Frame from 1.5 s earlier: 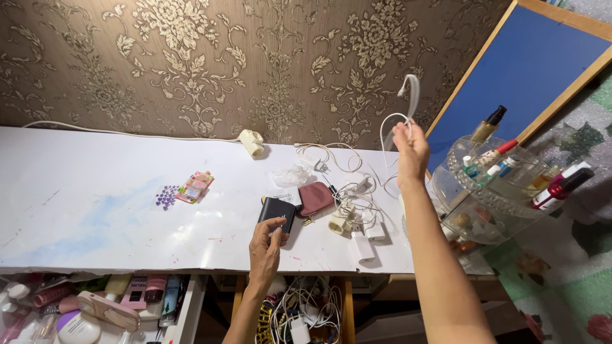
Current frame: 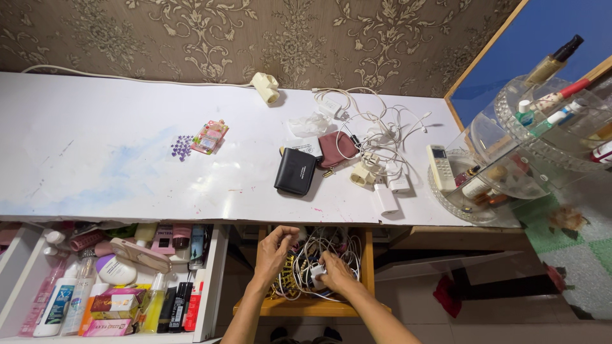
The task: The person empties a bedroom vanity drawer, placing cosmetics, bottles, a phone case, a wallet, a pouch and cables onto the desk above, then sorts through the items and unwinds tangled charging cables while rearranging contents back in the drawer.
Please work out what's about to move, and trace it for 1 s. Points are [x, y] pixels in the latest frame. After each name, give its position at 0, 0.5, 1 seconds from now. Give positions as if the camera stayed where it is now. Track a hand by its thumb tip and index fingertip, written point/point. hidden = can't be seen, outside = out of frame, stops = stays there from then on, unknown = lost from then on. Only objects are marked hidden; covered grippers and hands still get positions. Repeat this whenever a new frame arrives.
white charger block: [318, 276] [327, 269] [370, 220]
left hand: [289, 235]/[297, 232] [298, 228]/[306, 227] [315, 218]/[322, 215]
right hand: [316, 277]/[322, 264] [326, 275]/[330, 267] [370, 219]/[372, 209]

